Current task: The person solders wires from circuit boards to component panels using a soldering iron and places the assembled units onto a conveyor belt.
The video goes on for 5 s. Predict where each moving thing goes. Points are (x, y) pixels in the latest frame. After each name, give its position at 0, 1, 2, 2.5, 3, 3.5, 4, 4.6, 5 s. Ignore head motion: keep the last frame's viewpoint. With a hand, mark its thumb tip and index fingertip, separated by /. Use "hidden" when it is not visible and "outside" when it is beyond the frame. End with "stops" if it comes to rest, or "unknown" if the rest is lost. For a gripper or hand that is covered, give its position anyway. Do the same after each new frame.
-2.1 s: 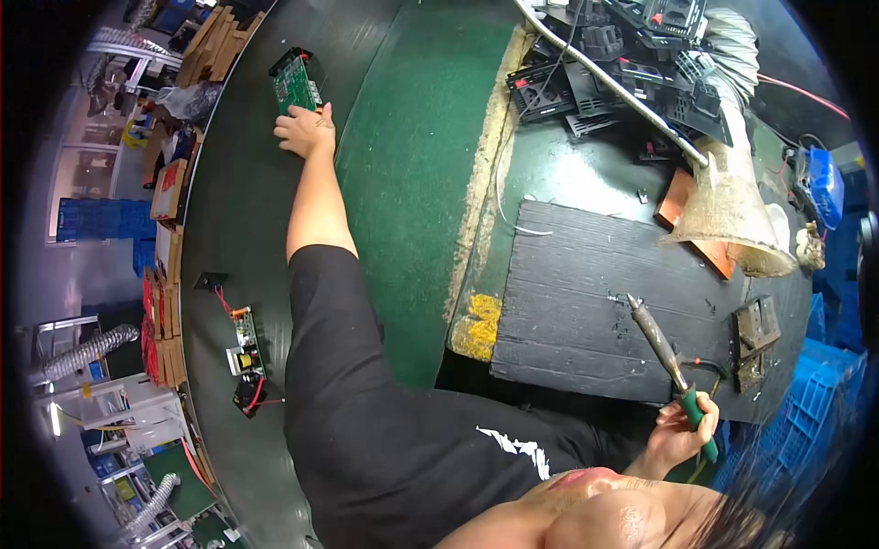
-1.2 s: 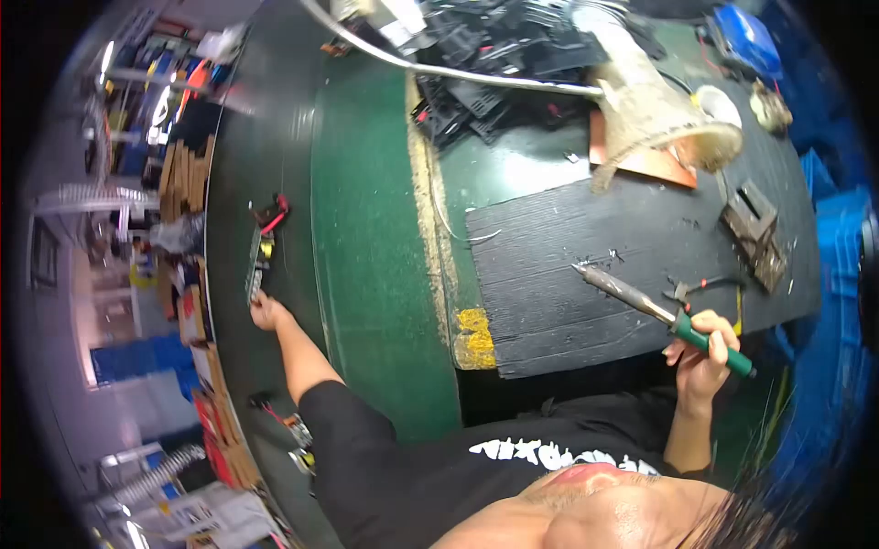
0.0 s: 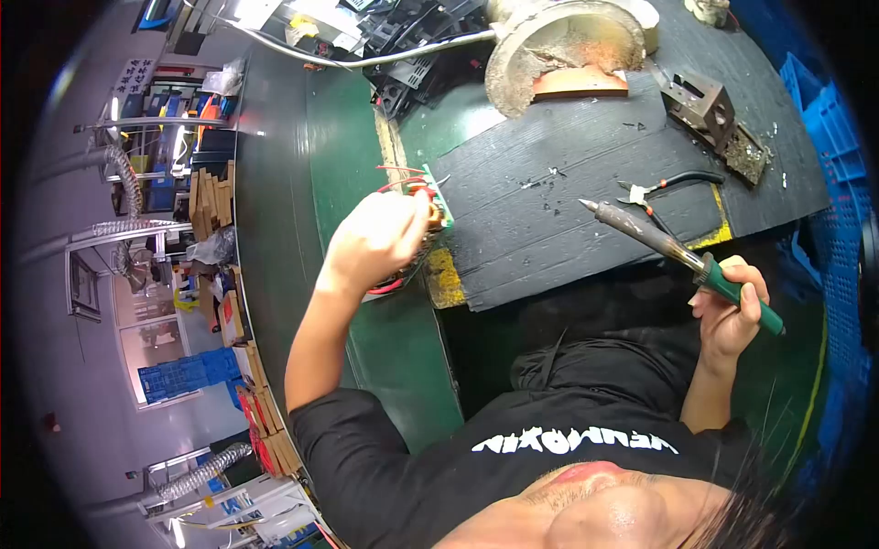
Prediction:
green circuit board with fan and red wires: (419, 226) (430, 244) stops
soldering iron with green handle: (687, 259) (762, 239) (722, 271) (716, 245) (716, 233) (727, 248) (718, 244) (707, 239) (689, 225)
black socket panel: hidden outside (465, 149) (505, 133) (534, 173) (549, 156) (501, 146) (504, 138) (504, 138)
left hand: (416, 218)/(421, 196) (375, 4)/(371, 2) (440, 161)/(448, 134) (475, 148)/(471, 134) (518, 197)/(505, 145) (524, 180)/(536, 162) (472, 151)/(462, 146) (413, 195)/(415, 181) (412, 188)/(417, 176)
right hand: (749, 285)/(724, 270) (815, 273)/(793, 254) (783, 318)/(764, 292) (778, 285)/(756, 260) (779, 265)/(756, 243) (784, 282)/(764, 261) (778, 276)/(757, 254) (770, 272)/(747, 252) (752, 251)/(727, 234)

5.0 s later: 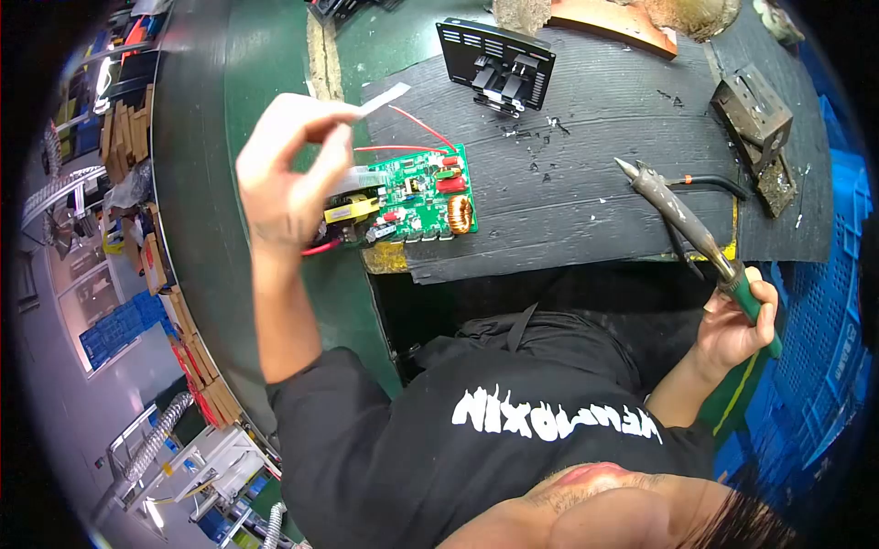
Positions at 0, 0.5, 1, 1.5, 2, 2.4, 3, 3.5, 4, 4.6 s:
soldering iron with green handle: (711, 251) (673, 212) (650, 190) (648, 188) stops
silver solder wire: (368, 107) (499, 139) (494, 138) stops
left hand: (343, 132)/(351, 113) (483, 149)/(474, 140) (476, 146)/(470, 137) stops
right hand: (769, 315)/(751, 285) (751, 261)/(724, 232) (738, 229)/(707, 206) (735, 224)/(703, 202) (736, 223)/(703, 199) (735, 225)/(701, 199) (737, 225)/(702, 199) (742, 233)/(707, 204) (739, 231)/(703, 203) (738, 227)/(702, 199)

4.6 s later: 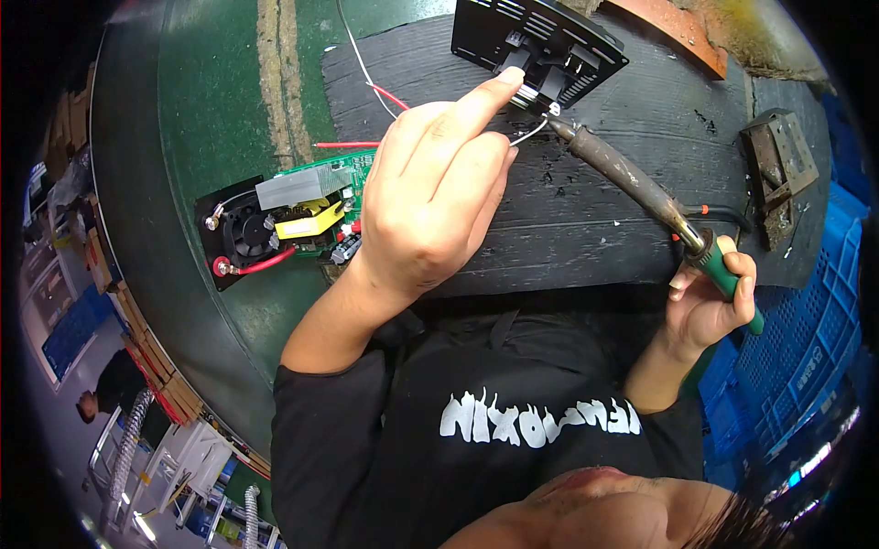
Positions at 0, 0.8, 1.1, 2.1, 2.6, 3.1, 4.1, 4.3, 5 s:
soldering iron with green handle: (673, 217) (694, 221) (690, 216) (687, 215) (690, 213) (699, 221) (710, 293) (707, 301) (688, 237)
silver solder wire: (516, 143) (528, 129) (533, 125) (534, 124) (536, 123) (335, 92) (335, 75) stops
left hand: (488, 144)/(494, 136) (500, 136)/(503, 126) (505, 139)/(505, 123) (504, 139)/(503, 122) (504, 139)/(504, 127) (300, 120)/(289, 107) (462, 202)/(457, 191) (465, 169)/(466, 153) (499, 154)/(502, 147)
right hand: (754, 286)/(729, 253) (767, 297)/(747, 259) (766, 289)/(743, 249) (764, 287)/(740, 249) (765, 287)/(742, 246) (767, 296)/(748, 256) (745, 375)/(741, 342) (743, 380)/(737, 349) (740, 324)/(734, 278)

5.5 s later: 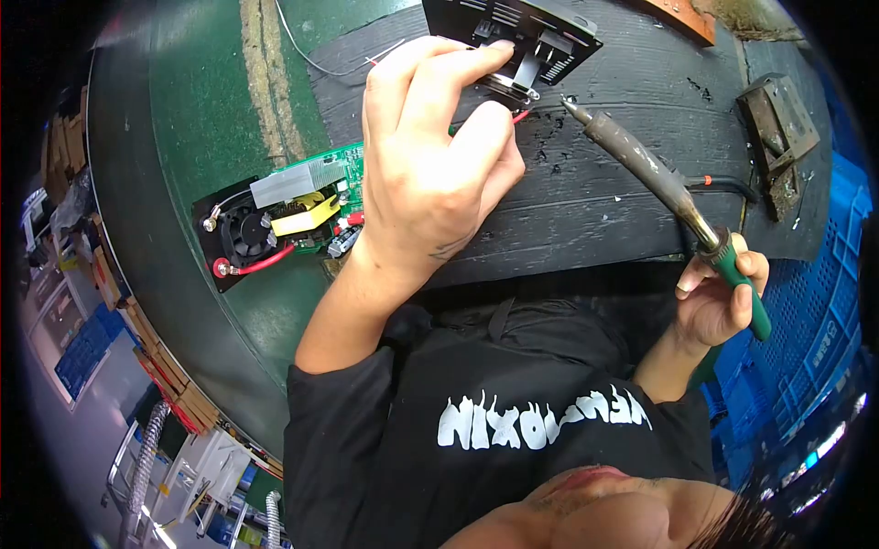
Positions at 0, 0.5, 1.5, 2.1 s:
soldering iron with green handle: (685, 209) (672, 208) (665, 205) (665, 204)
left hand: (487, 132)/(487, 123) (492, 133)/(489, 115) (492, 122)/(497, 112) (499, 129)/(501, 106)
right hand: (746, 294)/(740, 255) (739, 295)/(729, 254) (733, 281)/(720, 238) (735, 280)/(720, 236)

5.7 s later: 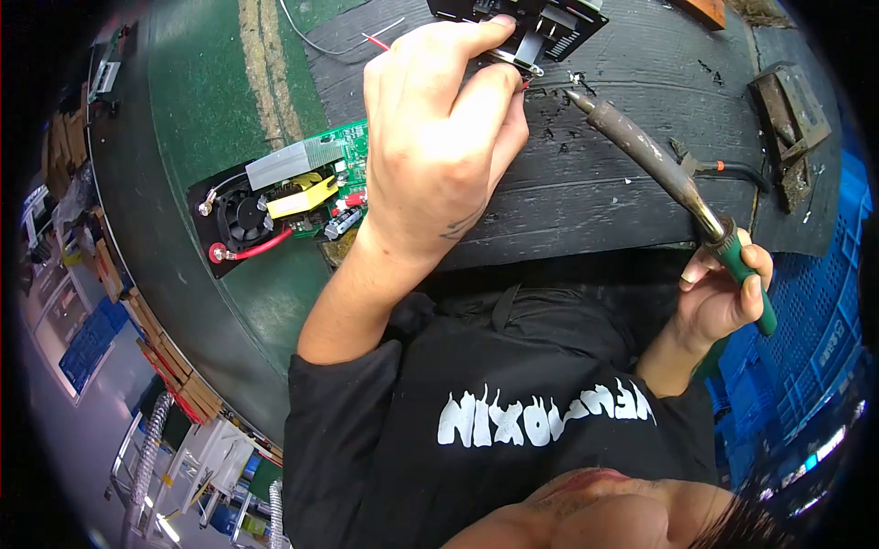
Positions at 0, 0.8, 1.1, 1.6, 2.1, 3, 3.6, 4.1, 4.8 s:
soldering iron with green handle: (691, 200) (706, 215) (713, 218) (708, 223) (703, 213) (682, 200) stops
black socket panel: (522, 22) (524, 7) (524, 7) (524, 7) (524, 13) (511, 22) (501, 22) (493, 21) (494, 18)
left hand: (508, 99)/(510, 72) (451, 93)/(460, 48) (411, 80)/(385, 58) (484, 86)/(483, 70) (505, 95)/(513, 81) (498, 106)/(505, 85) (502, 111)/(512, 87) (500, 110)/(507, 86) (498, 104)/(506, 81)
right hand: (758, 291)/(746, 242) (765, 301)/(757, 258) (768, 304)/(760, 263) (762, 307)/(755, 265) (764, 299)/(755, 257) (753, 291)/(742, 245) (749, 283)/(736, 241) stops

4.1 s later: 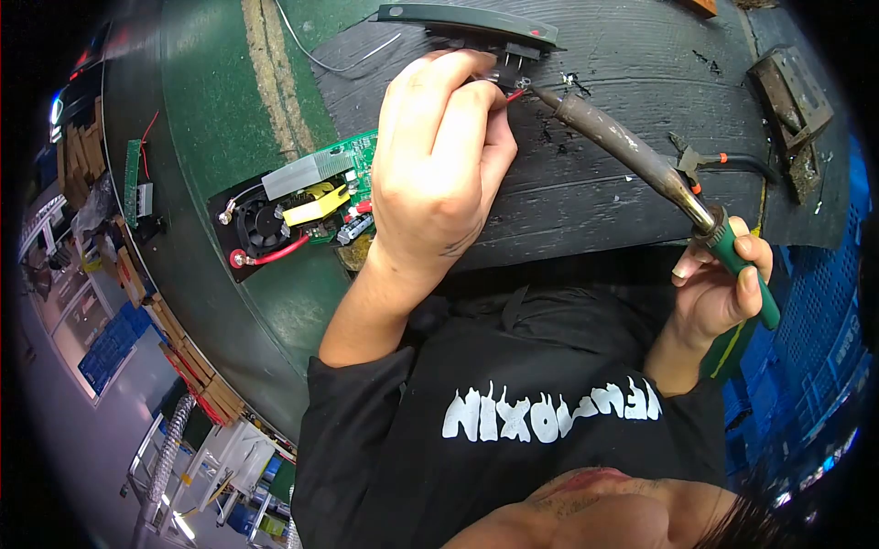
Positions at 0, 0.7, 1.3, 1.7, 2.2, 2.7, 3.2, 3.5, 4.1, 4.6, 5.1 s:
soldering iron with green handle: (677, 192) (678, 189) (674, 188) (673, 187) (674, 187) (675, 187) (687, 191) (693, 191) (694, 193) (690, 194) (715, 206)
left hand: (489, 117)/(490, 94) (486, 112)/(488, 89) (488, 112)/(486, 89) (480, 102)/(490, 88) (484, 101)/(491, 86) (485, 100)/(492, 85) (480, 100)/(490, 86) (491, 106)/(489, 85) (468, 93)/(477, 78) (441, 97)/(437, 80) (372, 198)/(349, 95)

